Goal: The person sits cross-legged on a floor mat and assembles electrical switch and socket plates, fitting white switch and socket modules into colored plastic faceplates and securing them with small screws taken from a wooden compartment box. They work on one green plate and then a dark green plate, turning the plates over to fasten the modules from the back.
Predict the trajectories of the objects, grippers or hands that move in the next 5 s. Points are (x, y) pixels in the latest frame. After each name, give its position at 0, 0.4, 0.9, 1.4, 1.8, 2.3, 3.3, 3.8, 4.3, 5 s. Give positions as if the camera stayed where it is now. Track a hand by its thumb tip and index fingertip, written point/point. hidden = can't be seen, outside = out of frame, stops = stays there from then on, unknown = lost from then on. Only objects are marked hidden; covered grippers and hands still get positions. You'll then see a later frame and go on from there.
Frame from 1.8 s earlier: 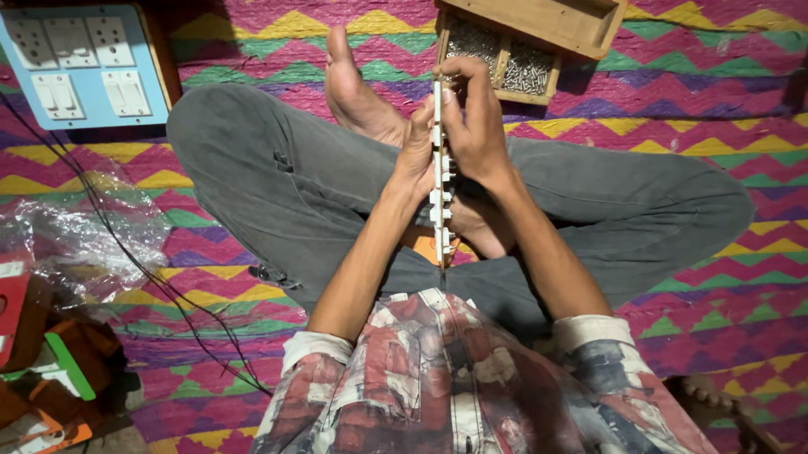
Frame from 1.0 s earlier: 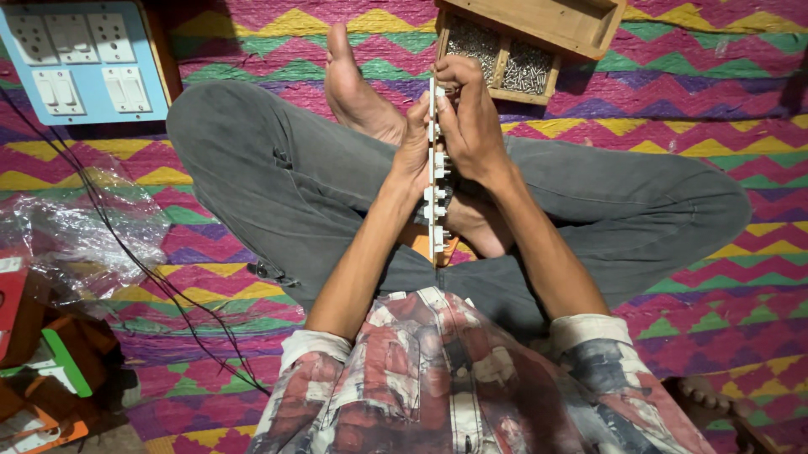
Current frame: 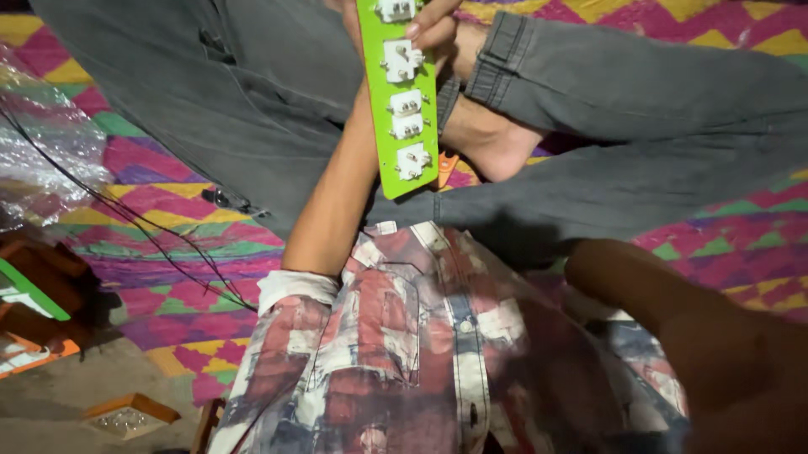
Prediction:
lime green switch plate with white modules: (401, 82) (464, 57) outside outside outside outside outside outside outside outside
left hand: outside/(409, 19) outside outside outside outside stops
right hand: (749, 450)/(614, 341) (514, 18)/(494, 69) outside outside outside outside unknown

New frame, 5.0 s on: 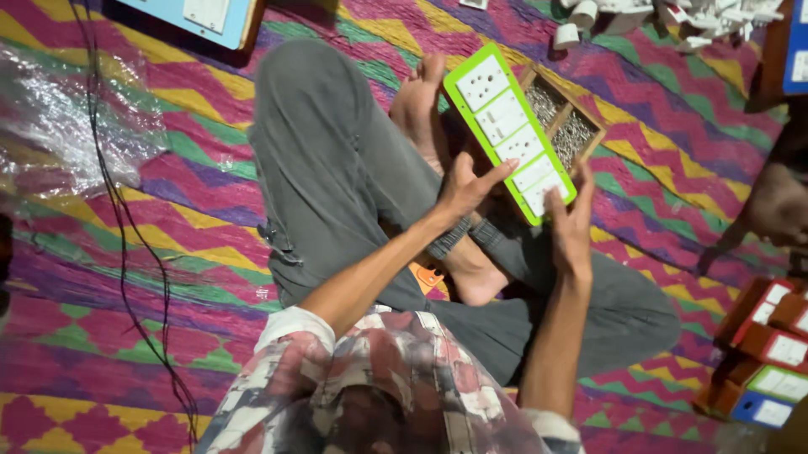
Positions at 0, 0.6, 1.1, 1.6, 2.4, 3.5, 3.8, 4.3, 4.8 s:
lime green switch plate with white modules: (509, 132) outside outside outside stops
wooden switchboard box: (501, 141) outside outside outside stops
dark green faceplate: hidden hidden hidden outside (530, 154) (589, 102) (589, 108) (597, 101) (568, 142)
wooden switchboard box: hidden hidden hidden outside (583, 129) (582, 121) (577, 120) (600, 104) (600, 104)
left hand: (512, 166)/(512, 156) (442, 111)/(473, 117) (452, 119)/(480, 134) (444, 111)/(474, 134) (507, 202)/(517, 168) (470, 131)/(490, 154) (471, 133)/(489, 154) (476, 133)/(493, 156) (480, 126)/(506, 139)
right hand: (546, 189)/(566, 158) outside outside outside (504, 247)/(556, 208) (585, 109)/(560, 126) (569, 121)/(570, 140) (573, 131)/(598, 114) (585, 154)/(589, 152)

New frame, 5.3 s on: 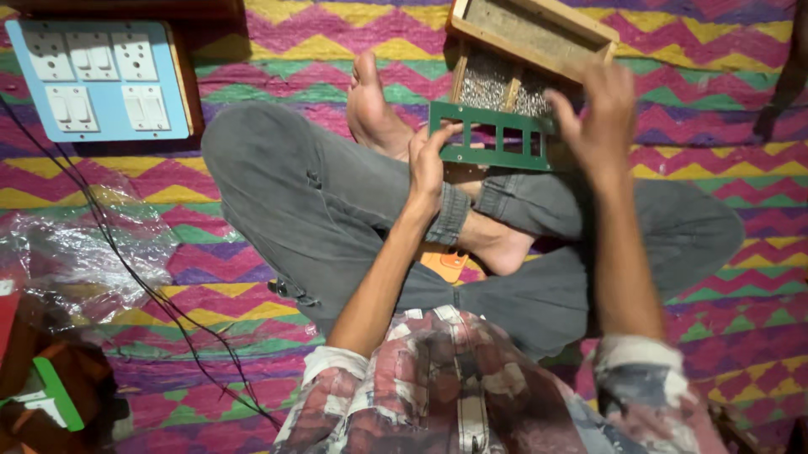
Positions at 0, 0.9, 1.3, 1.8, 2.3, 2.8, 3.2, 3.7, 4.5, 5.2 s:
dark green faceplate: (495, 139) (500, 136) (499, 138) (491, 132) (484, 129) (498, 134) (541, 141) (557, 139) (523, 178) (520, 171)
white socket module: hidden hidden hidden hidden hidden (535, 9) (498, 138) (491, 133) (469, 179) (469, 169)
left hand: (447, 127)/(460, 119) (438, 115)/(459, 116) (430, 120)/(447, 120) (439, 119)/(449, 126) (439, 117)/(453, 118) (445, 119)/(457, 115) (471, 121)/(494, 123) (465, 118)/(486, 119) (474, 171)/(471, 158) (474, 159)/(470, 152)
right hand: (548, 103)/(565, 79) (570, 61)/(590, 36) outside outside unknown

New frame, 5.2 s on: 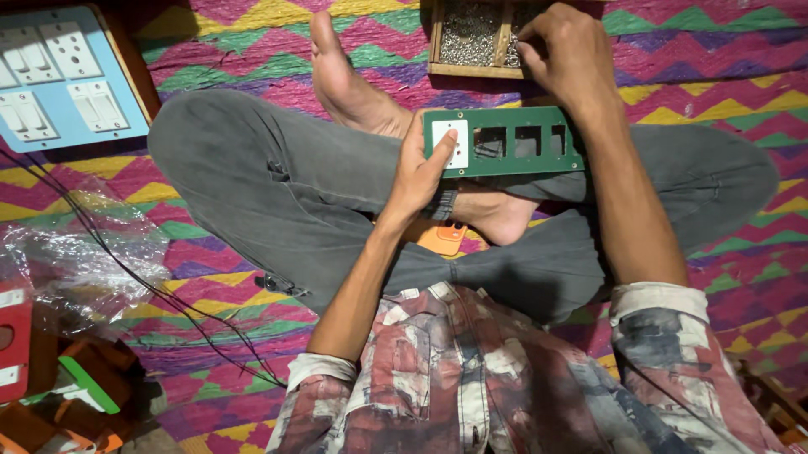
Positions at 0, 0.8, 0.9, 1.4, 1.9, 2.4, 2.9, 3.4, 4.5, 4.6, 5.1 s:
dark green faceplate: (508, 141) (509, 149) (509, 150) (526, 145) (525, 144) (527, 144) (495, 133) (519, 122) (349, 81) (346, 78) (356, 71)
white socket module: (449, 144) (452, 151) (452, 152) (454, 148) (450, 147) (451, 146) (439, 134) (450, 124) (390, 132) (390, 133) (392, 124)
small metal screw: hidden (532, 31) (528, 42) (469, 124) (459, 130) (453, 133) hidden hidden hidden hidden hidden
left hand: (454, 131)/(450, 123) (456, 139)/(451, 126) (456, 142)/(452, 125) (461, 139)/(454, 120) (459, 135)/(452, 120) (457, 136)/(452, 119) (441, 122)/(438, 110) (460, 131)/(434, 98) (325, 139)/(411, 105) (322, 135)/(406, 103) (335, 112)/(410, 92)
right hand: (525, 51)/(530, 39) (541, 42)/(539, 32) (536, 53)/(538, 48) (477, 132)/(483, 119) (468, 137)/(472, 127) (464, 142)/(462, 132) (513, 169)/(529, 87) (568, 156)/(580, 81) (472, 61)/(470, 47) (457, 55)/(457, 36) (455, 46)/(457, 37)

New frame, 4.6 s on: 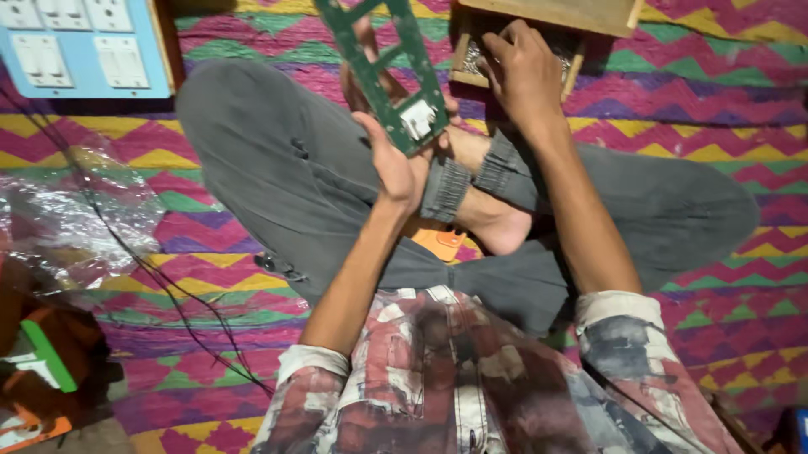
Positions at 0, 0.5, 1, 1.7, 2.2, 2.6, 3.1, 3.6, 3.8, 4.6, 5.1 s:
dark green faceplate: (385, 61) (393, 57) (389, 70) (398, 66) (406, 69) (408, 69) (403, 71) stops
left hand: (352, 112)/(436, 94) (367, 93)/(440, 84) (359, 102)/(428, 92) (370, 103)/(421, 90) (377, 102)/(432, 92) (377, 100)/(429, 91) (372, 103)/(426, 95) (372, 102)/(427, 94) (373, 101)/(428, 92) (363, 100)/(432, 90) (363, 103)/(434, 89)
right hand: (484, 61)/(487, 43) (483, 52)/(487, 43) (473, 97)/(474, 88) (445, 114)/(446, 100) (449, 114)/(455, 102) (450, 116)/(458, 103) (450, 117)/(452, 104) (451, 115)/(455, 103) (452, 116)/(453, 103) (436, 131)/(457, 107) (438, 131)/(459, 105)

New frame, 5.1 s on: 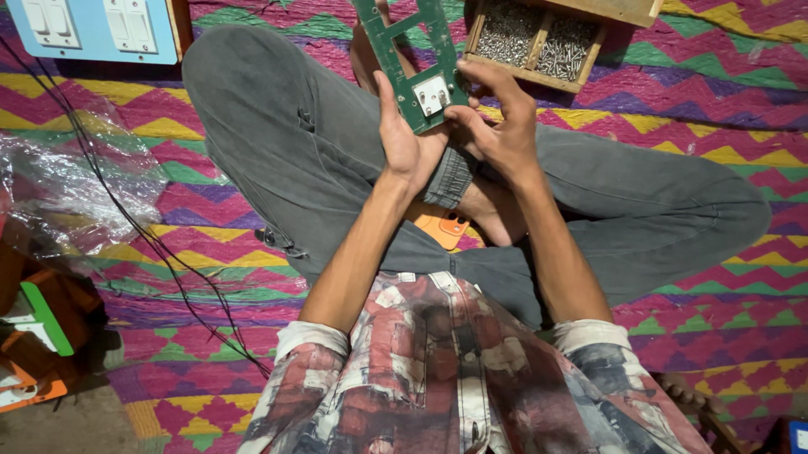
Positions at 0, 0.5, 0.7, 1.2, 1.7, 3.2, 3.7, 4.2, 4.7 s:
dark green faceplate: (410, 47) (411, 47) (409, 48) (410, 48) (411, 46) (456, 59) (463, 58) (465, 61) (456, 58)
white socket module: (432, 96) (431, 95) (431, 96) (433, 96) (435, 98) (462, 119) (467, 116) (469, 116) (464, 110)
small metal screw: hidden hidden hidden hidden hidden hidden (562, 53) (497, 111) (486, 111)
left hand: (373, 77)/(446, 67) (372, 76)/(444, 67) (373, 77)/(443, 66) (374, 77)/(442, 64) (380, 76)/(437, 66) (475, 107)/(477, 90) (482, 105)/(481, 88) (485, 105)/(481, 87) (481, 99)/(476, 83)
right hand: (448, 110)/(470, 84) (444, 108)/(471, 91) (445, 110)/(463, 86) (446, 111)/(461, 90) (448, 111)/(462, 93) (568, 61)/(572, 46) (569, 51)/(574, 49) (503, 113)/(507, 110) (493, 114)/(500, 110)

